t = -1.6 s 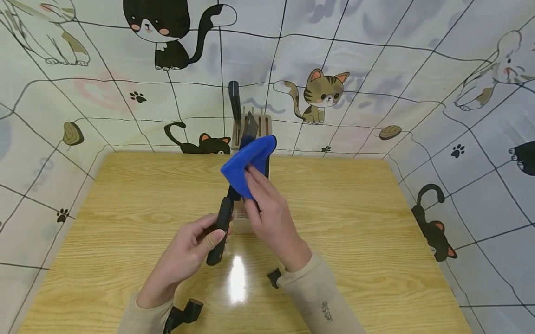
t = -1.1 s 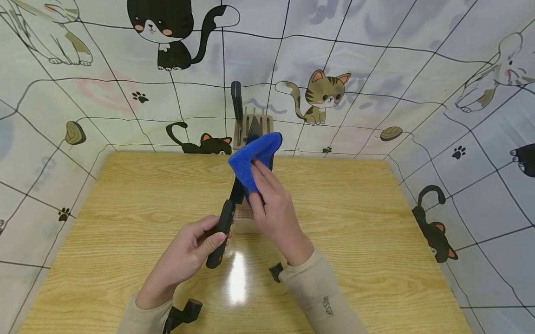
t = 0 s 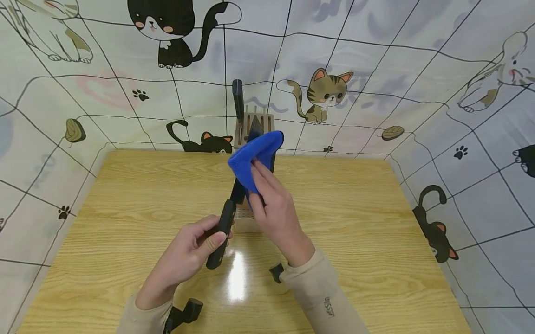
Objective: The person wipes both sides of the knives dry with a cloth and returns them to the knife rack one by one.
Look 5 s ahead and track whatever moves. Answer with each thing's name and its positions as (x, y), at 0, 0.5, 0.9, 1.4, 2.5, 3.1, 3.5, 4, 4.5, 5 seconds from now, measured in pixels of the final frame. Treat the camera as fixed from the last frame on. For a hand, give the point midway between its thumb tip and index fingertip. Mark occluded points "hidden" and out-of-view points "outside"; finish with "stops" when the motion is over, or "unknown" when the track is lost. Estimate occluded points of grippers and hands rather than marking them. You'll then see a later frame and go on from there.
black-handled cleaver: (237, 191) (229, 188) (228, 186) (227, 183) (235, 189) (239, 190) stops
blue cloth: (253, 160) (243, 170) (242, 175) (241, 179) (254, 167) (263, 155) (267, 154) (269, 151) (268, 149) (270, 144)
left hand: (233, 233) (229, 228) (227, 226) (227, 222) (229, 234) (229, 240) (230, 242) stops
right hand: (253, 176) (245, 192) (244, 196) (244, 200) (256, 179) (265, 160) (269, 155) (272, 151) stops

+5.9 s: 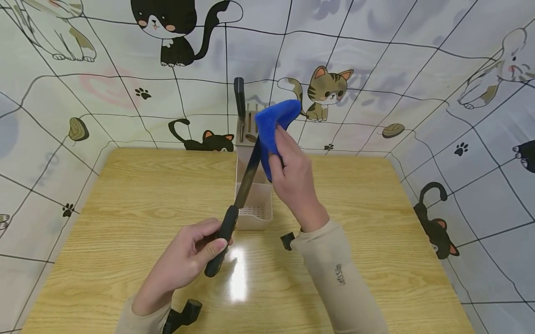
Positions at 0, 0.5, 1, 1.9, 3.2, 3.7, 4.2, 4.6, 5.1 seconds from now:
black-handled cleaver: (243, 189) (236, 186) (229, 184) (231, 182) (227, 173) (230, 181) (224, 176) (231, 180) (234, 183)
blue cloth: (273, 129) (253, 141) (241, 149) (248, 153) (237, 173) (242, 166) (233, 174) (242, 164) (249, 149)
left hand: (230, 244) (228, 235) (226, 228) (228, 230) (228, 220) (228, 227) (225, 223) (229, 227) (230, 231)
right hand: (275, 138) (254, 159) (245, 167) (249, 170) (242, 191) (244, 185) (238, 193) (245, 182) (252, 166)

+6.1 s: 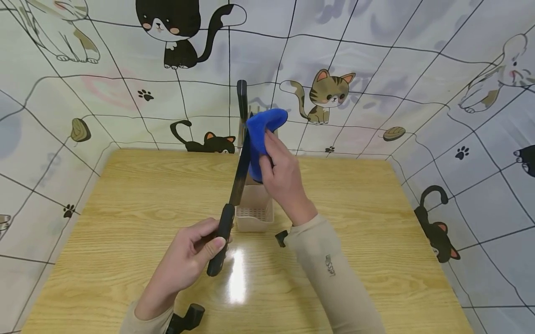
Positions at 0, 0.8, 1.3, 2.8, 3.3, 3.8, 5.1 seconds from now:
black-handled cleaver: (238, 187) (244, 190) (242, 188) (231, 181) (231, 183) (230, 174) (234, 164)
blue cloth: (262, 136) (273, 134) (261, 138) (244, 170) (247, 169) (241, 177) (241, 179)
left hand: (232, 239) (236, 242) (236, 238) (230, 226) (231, 226) (230, 222) (232, 213)
right hand: (266, 140) (276, 135) (262, 151) (248, 189) (250, 188) (244, 197) (247, 199)

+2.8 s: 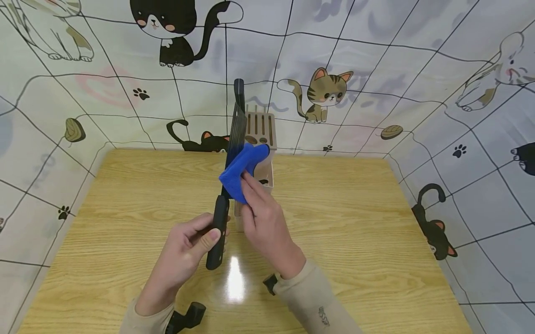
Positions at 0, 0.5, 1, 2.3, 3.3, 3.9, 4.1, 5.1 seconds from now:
black-handled cleaver: (228, 181) (228, 183) (228, 174) (232, 164) (236, 155) (241, 148) (244, 145) (249, 153)
blue cloth: (242, 170) (244, 169) (238, 177) (239, 179) (242, 187) (244, 194) (246, 199) (252, 186)
left hand: (228, 226) (229, 226) (228, 222) (229, 213) (233, 198) (238, 187) (239, 184) (245, 195)
right hand: (246, 189) (247, 188) (242, 197) (245, 199) (246, 209) (249, 217) (251, 221) (258, 205)

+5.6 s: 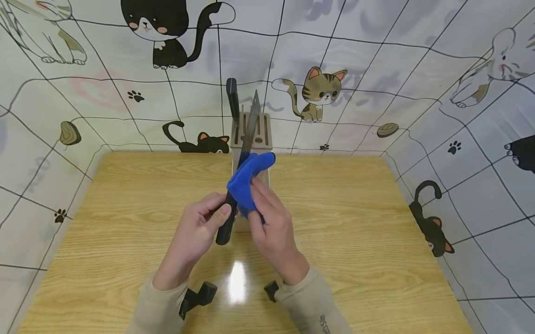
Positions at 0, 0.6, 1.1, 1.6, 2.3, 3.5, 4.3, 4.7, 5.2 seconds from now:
black-handled cleaver: (242, 160) (245, 165) (239, 161) (236, 158) (241, 158) (250, 172) (245, 190) (246, 191) (241, 191)
blue cloth: (247, 180) (252, 177) (247, 183) (242, 199) (241, 202) (260, 185) (266, 170) (270, 164) (261, 175)
left hand: (238, 204) (239, 211) (236, 209) (235, 200) (235, 200) (239, 225) (232, 239) (232, 240) (233, 235)
right hand: (255, 195) (257, 189) (250, 201) (246, 222) (247, 226) (261, 191) (271, 165) (277, 156) (265, 172)

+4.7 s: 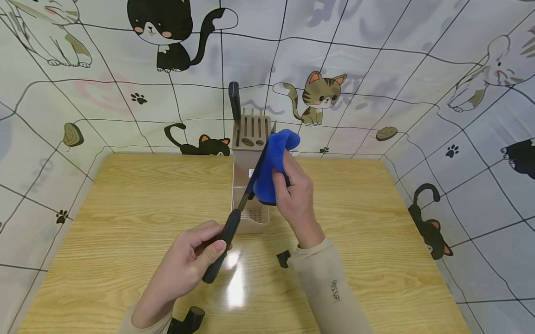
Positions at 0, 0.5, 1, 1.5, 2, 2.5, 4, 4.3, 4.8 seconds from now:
black-handled cleaver: (247, 192) (243, 192) (240, 181) (237, 179) (233, 179) stops
blue cloth: (272, 165) (262, 176) (263, 181) (263, 184) (264, 184) (272, 173) (249, 174) (242, 184) (242, 183)
left hand: (234, 240) (235, 235) (238, 227) (236, 225) (232, 227) (229, 228) stops
right hand: (278, 158) (267, 173) (269, 176) (272, 178) (274, 178) (281, 166) (249, 191) (244, 201) (242, 200)

